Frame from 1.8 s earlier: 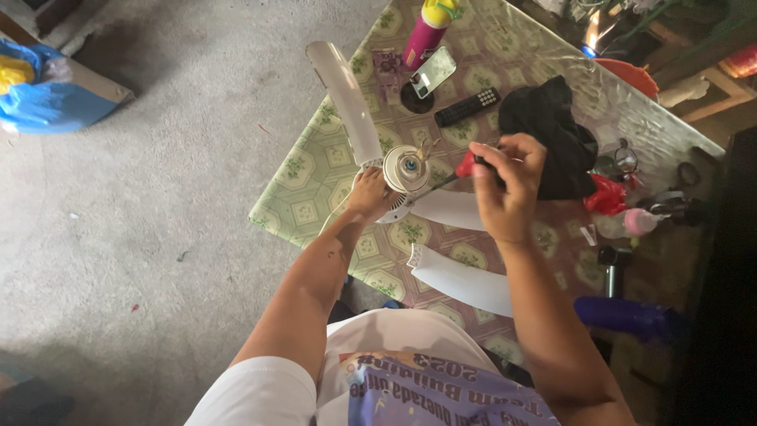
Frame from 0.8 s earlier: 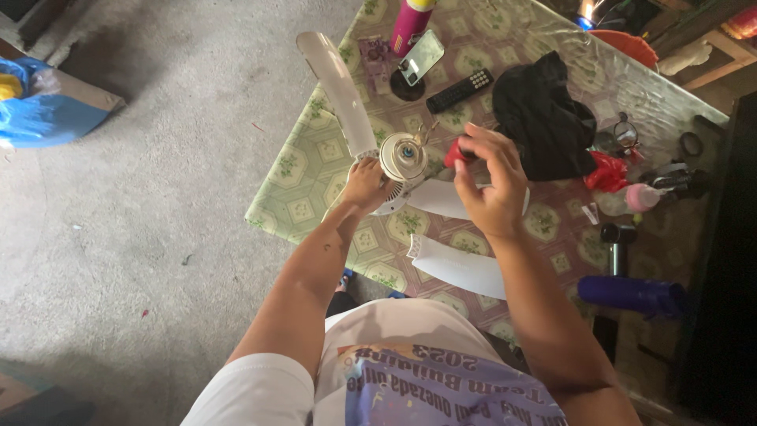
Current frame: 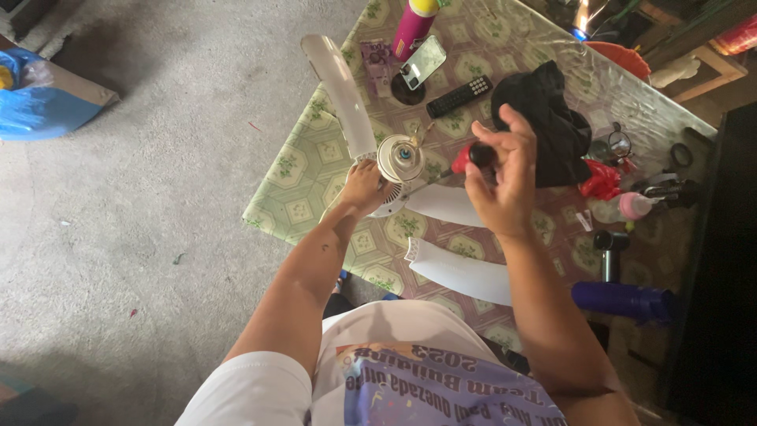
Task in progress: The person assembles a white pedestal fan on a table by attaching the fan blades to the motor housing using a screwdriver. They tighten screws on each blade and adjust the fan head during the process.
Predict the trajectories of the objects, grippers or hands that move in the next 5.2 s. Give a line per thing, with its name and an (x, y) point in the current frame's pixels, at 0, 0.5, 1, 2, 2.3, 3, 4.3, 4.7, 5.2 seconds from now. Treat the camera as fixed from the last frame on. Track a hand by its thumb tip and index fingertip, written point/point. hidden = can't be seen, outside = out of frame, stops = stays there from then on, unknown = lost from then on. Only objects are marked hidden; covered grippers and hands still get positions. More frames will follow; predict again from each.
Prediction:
red-handled screwdriver: (455, 167) (458, 165) (451, 161) (453, 160) (457, 166) (448, 168) (478, 161) stops
left hand: (391, 183)/(386, 171) (392, 183)/(386, 173) (392, 184)/(388, 171) (392, 186)/(389, 170) (392, 185)/(390, 171) (396, 182)/(387, 162) (402, 205)/(406, 198) (400, 208)/(407, 197) (398, 210)/(404, 197)
right hand: (471, 166)/(487, 139) (456, 152)/(474, 141) (469, 163)/(472, 138) (457, 158)/(474, 138) (468, 157)/(483, 124) (468, 171)/(456, 144) (494, 161)/(495, 139) stops

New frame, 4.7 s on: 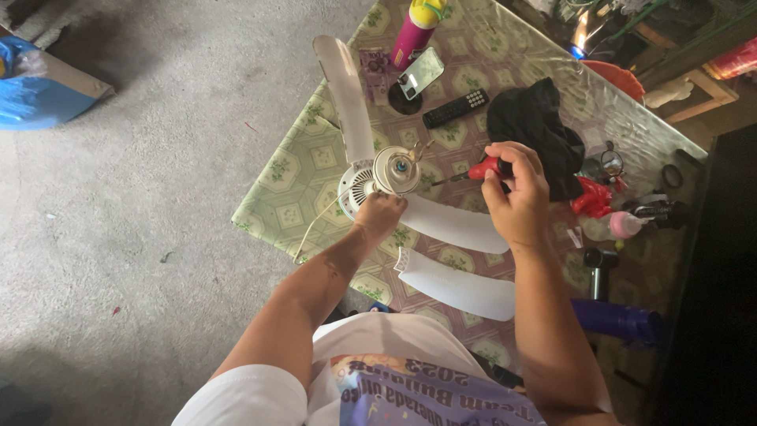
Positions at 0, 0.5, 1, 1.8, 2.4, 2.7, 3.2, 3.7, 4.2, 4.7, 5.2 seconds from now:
red-handled screwdriver: (471, 174) (473, 172) (470, 170) (465, 168) (459, 163) (439, 163) (444, 162) (451, 159) (450, 159) (441, 161) (437, 165)
left hand: (392, 214)/(400, 203) (390, 217)/(397, 204) (382, 202)/(363, 189) (386, 196)/(378, 178) stops
right hand: (487, 173)/(491, 150) (490, 170)/(493, 148) (489, 165)/(491, 143) (483, 163)/(484, 142) (477, 159)/(479, 131) (446, 157)/(447, 143) (446, 146)/(455, 124) (464, 135)/(475, 132) (463, 133)/(475, 132) (451, 147)/(459, 136) (455, 165)/(439, 150)

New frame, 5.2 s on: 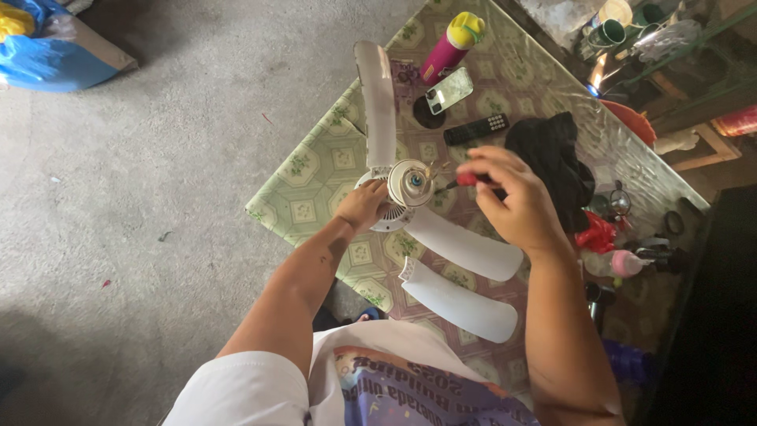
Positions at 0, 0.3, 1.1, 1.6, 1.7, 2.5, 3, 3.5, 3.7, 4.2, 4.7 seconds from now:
red-handled screwdriver: (459, 181) (461, 179) (463, 179) (463, 183) (463, 181) (462, 184) (468, 177) (470, 178) (466, 177) (468, 180) (475, 171)
right hand: (476, 184)/(463, 167) (464, 177)/(468, 149) (476, 176)/(480, 154) (481, 181)/(493, 153) (480, 176)/(486, 157) (468, 174)/(492, 160) (483, 167)/(487, 157) (482, 165)/(490, 156) (487, 177)/(495, 152) (495, 181)/(489, 152) (481, 175)/(497, 148)

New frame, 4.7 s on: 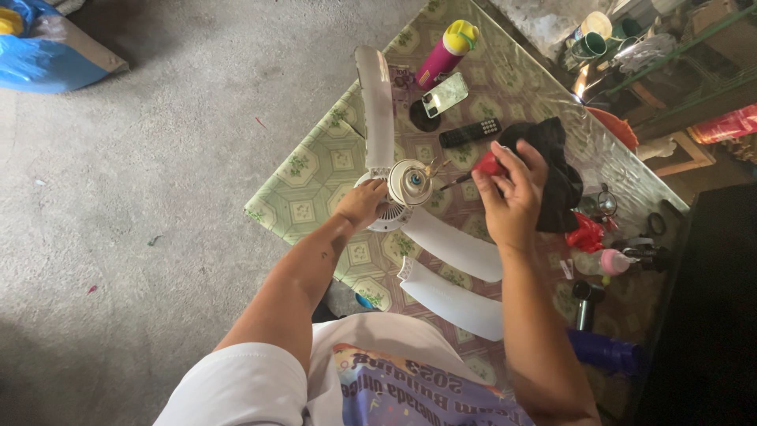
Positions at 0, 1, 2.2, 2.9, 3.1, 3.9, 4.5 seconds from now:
red-handled screwdriver: (474, 173) (473, 182) (485, 203) (475, 201) (475, 200) (474, 199) (461, 195)
right hand: (480, 177)/(495, 151) (476, 174)/(495, 143) (510, 199)/(509, 194) (497, 197)/(495, 191) (496, 196)/(495, 191) (491, 194)/(492, 188) (468, 195)/(475, 188)

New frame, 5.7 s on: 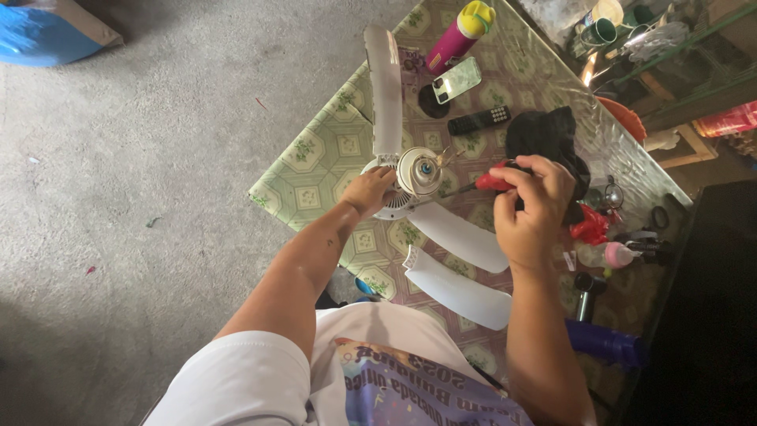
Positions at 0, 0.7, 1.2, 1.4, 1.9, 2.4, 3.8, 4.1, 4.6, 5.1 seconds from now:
red-handled screwdriver: (478, 183) (482, 188) (482, 185) (484, 181) (481, 193) (486, 199) (515, 218) (525, 224) (569, 199) (470, 187)
white fan motor with attached blades: (405, 181) (404, 180) (405, 181) (404, 180) (405, 181) (405, 182) (400, 182) (397, 182) (390, 183) (387, 181)
left hand: (397, 195)/(394, 180) (397, 195)/(395, 179) (397, 196)/(394, 181) (397, 195)/(395, 179) (397, 196)/(397, 179) (397, 196)/(397, 178) (408, 224)/(405, 212) (401, 221)/(406, 210) (396, 216)/(406, 197) (394, 220)/(405, 202)
right hand: (510, 190)/(497, 174) (517, 194)/(517, 161) (504, 183)/(511, 163) (516, 187)/(514, 160) (508, 183)/(535, 161) (501, 185)/(523, 182) (524, 213)/(540, 198) (544, 229)/(544, 205) (597, 201)/(607, 193) (502, 193)/(494, 193)

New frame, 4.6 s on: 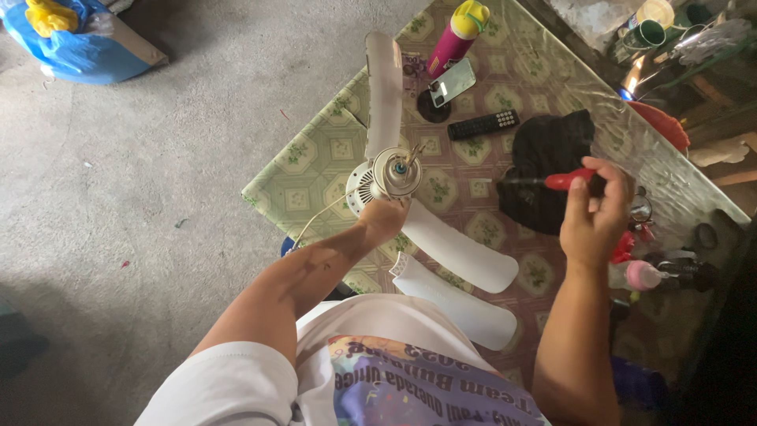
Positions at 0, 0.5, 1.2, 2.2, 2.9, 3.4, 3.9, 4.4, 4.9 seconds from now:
red-handled screwdriver: (546, 181) (477, 191) (453, 193) stops
left hand: (393, 214)/(404, 196) (391, 219)/(403, 202) (391, 211)/(396, 205) stops
right hand: (578, 182)/(587, 173) (512, 198)/(504, 198) (409, 203)/(411, 193) (406, 204)/(406, 195) stops

